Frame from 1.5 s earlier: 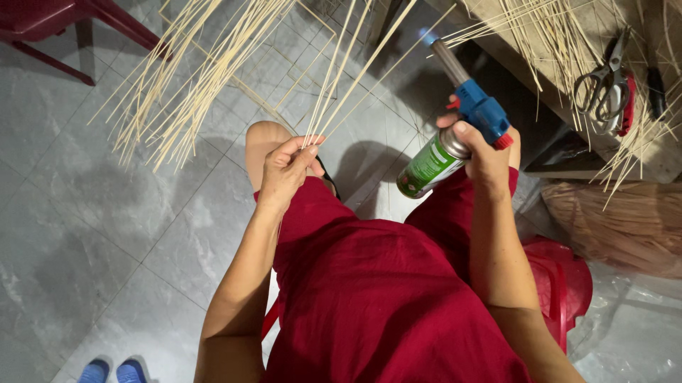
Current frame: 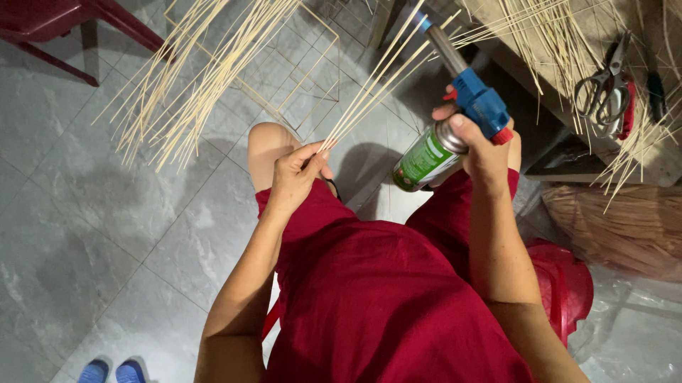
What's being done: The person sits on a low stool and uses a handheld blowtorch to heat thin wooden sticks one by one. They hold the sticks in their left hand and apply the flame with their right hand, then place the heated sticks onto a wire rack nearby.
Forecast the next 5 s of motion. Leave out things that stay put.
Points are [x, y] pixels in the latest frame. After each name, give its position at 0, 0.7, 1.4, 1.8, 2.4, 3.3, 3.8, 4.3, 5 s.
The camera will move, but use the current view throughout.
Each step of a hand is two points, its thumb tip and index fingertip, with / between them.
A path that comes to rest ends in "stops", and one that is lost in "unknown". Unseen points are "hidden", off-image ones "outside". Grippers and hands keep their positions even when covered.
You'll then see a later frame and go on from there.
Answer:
blue blowtorch with green gas canister: [460, 123] [454, 128] [460, 126] [428, 158] [425, 163] [440, 142] [424, 157] [421, 167] [441, 145]
small bunch of thin wooden sticks: [373, 90] [372, 92] [364, 90] [363, 83] [361, 79] [352, 74] [351, 75] [351, 87] [349, 94]
left hand: [326, 153]/[333, 143] [324, 153]/[329, 141] [317, 152]/[318, 134] [320, 149]/[322, 135] [322, 145]/[328, 135] [322, 141]/[334, 137] [323, 138]/[334, 134] [332, 130]/[346, 132] [333, 129]/[350, 130]
right hand: [457, 120]/[457, 89] [451, 127]/[449, 97] [456, 120]/[457, 89] [418, 161]/[413, 134] [414, 168]/[408, 140] [432, 141]/[430, 115] [417, 161]/[411, 135] [412, 173]/[405, 149] [433, 147]/[430, 123]

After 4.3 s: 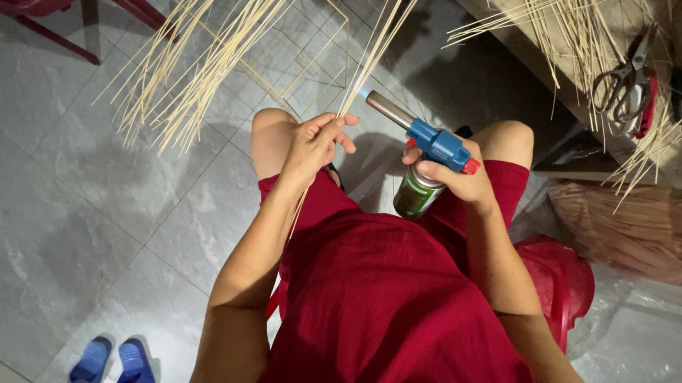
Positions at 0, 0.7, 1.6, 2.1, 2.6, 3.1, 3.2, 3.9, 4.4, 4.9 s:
blue blowtorch with green gas canister: [430, 161] [452, 139] [457, 142] [448, 152] [450, 153] [456, 141] [449, 145] [420, 151] [417, 151] [415, 150]
small bunch of thin wooden sticks: [361, 74] [359, 82] outside outside outside [543, 15] stops
left hand: [340, 120]/[354, 122] [341, 118]/[358, 119] [397, 22]/[410, 20] outside [549, 6]/outside outside outside [232, 91]/[220, 73] [236, 86]/[227, 79] [249, 93]/[240, 77]
right hand: [420, 166]/[414, 141] [444, 141]/[442, 115] [444, 141]/[449, 122] [432, 149]/[436, 130] [433, 149]/[437, 127] [442, 141]/[447, 122] [436, 142]/[441, 123] [409, 150]/[412, 131] stops

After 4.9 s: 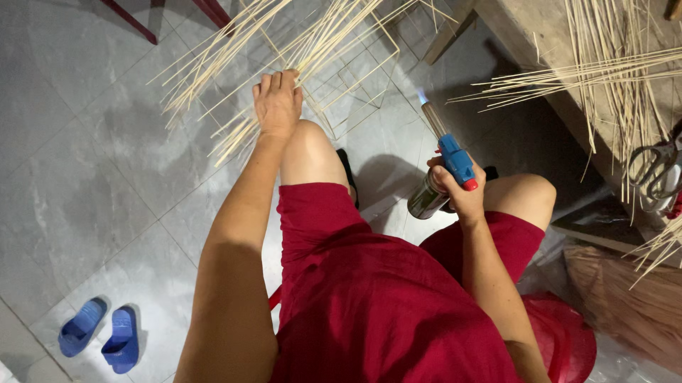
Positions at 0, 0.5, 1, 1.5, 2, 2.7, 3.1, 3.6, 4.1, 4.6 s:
blue blowtorch with green gas canister: [445, 172] [447, 173] [450, 175] [451, 175] [450, 173] [450, 173] [450, 173] [451, 173] [454, 174] [459, 176]
small bunch of thin wooden sticks: hidden hidden hidden hidden hidden [319, 42] [314, 38] [329, 37] [352, 54] [368, 63]
large bundle of thin wooden sticks: [306, 56] [310, 58] [312, 55] [314, 53] [330, 44] [323, 61] stops
left hand: [299, 89]/[295, 73] [301, 88]/[292, 72] [297, 73]/[284, 60] [302, 74]/[290, 58] [308, 80]/[306, 67] [296, 77]/[291, 75] [294, 67]/[293, 66] [311, 82]/[320, 81] [320, 107]/[330, 107] [327, 118]/[337, 115]
right hand: [438, 168]/[441, 153] [441, 168]/[445, 153] [443, 167]/[446, 151] [443, 167]/[446, 151] [442, 167]/[446, 152] [443, 166]/[445, 152] [442, 166]/[446, 151] [442, 167]/[447, 150] [448, 169]/[451, 153] [455, 170]/[457, 154]

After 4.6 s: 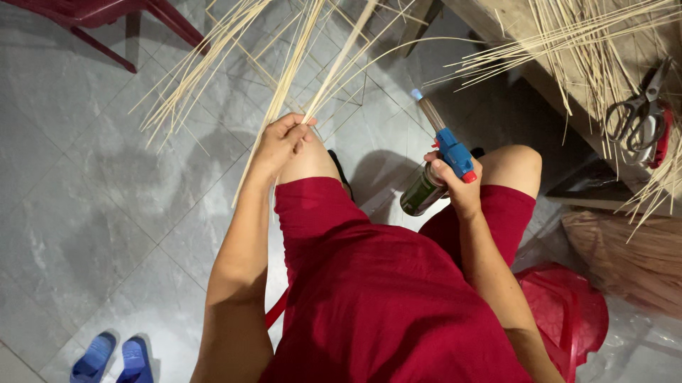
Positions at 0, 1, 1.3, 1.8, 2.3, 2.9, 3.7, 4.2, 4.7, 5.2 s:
blue blowtorch with green gas canister: [442, 167] [469, 171] [442, 164] [435, 162] [443, 165] [444, 169] [440, 170] [445, 169] stops
small bunch of thin wooden sticks: [336, 69] [388, 87] [419, 107] [434, 109] [316, 70] [266, 58] [271, 58] [273, 49] [282, 55] [280, 63]
left hand: [304, 129]/[314, 124] [344, 155]/[353, 155] [362, 167]/[372, 170] [380, 172]/[392, 178] [309, 116]/[316, 125] [261, 84]/[256, 79] [269, 79]/[263, 82] [269, 70]/[270, 72] [276, 84]/[278, 79] [278, 90]/[276, 87]
right hand: [437, 162]/[437, 146] [470, 176]/[463, 141] [433, 168]/[430, 136] [424, 165]/[424, 137] [436, 169]/[434, 138] [438, 172]/[437, 139] [435, 173]/[433, 141] [442, 172]/[439, 141] stops

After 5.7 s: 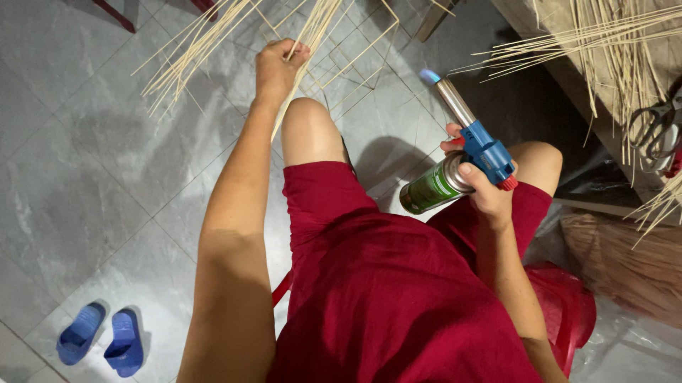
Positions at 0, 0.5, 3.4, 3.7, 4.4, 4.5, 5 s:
blue blowtorch with green gas canister: [465, 163] [459, 161] [513, 154] [544, 156] [498, 155] [504, 154] [578, 139]
small bunch of thin wooden sticks: [303, 32] [204, 14] hidden [435, 52] [496, 73] [489, 73] [439, 91]
left hand: [306, 52]/[303, 48] [227, 9]/[222, 12] unknown
right hand: [463, 166]/[461, 136] [459, 165]/[456, 135] [520, 162]/[524, 110] [558, 172]/[552, 112] [501, 164]/[497, 122] [506, 159]/[505, 117] [594, 145]/[585, 102]

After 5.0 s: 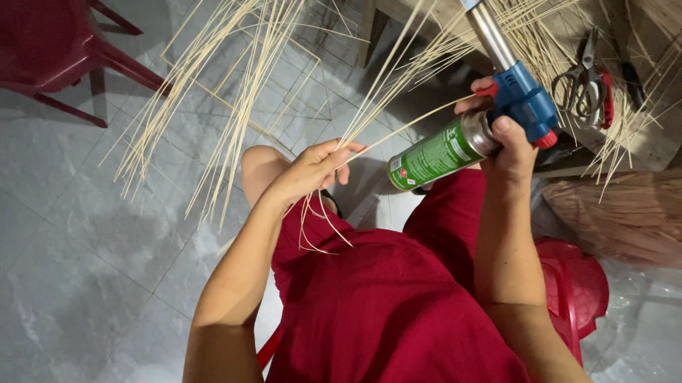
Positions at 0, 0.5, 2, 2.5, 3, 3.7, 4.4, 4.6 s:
blue blowtorch with green gas canister: [490, 121] [504, 122] [464, 143] [456, 150] [423, 179] [421, 175] [460, 136] [464, 128]
small bunch of thin wooden sticks: [368, 112] [304, 75] [322, 88] [328, 90] [323, 90] [328, 92] [346, 102] [347, 105]
left hand: [347, 151]/[363, 150] [292, 122]/[315, 129] [294, 169]/[307, 159] [300, 168]/[313, 160] [306, 157]/[316, 146] [310, 161]/[323, 155] [314, 181]/[329, 174] [315, 184]/[329, 176]
right hand: [500, 123]/[486, 88] [519, 120]/[515, 70] [468, 144]/[461, 110] [458, 153]/[452, 119] [420, 191]/[407, 161] [420, 186]/[406, 155] [462, 133]/[455, 106] [468, 126]/[462, 98]

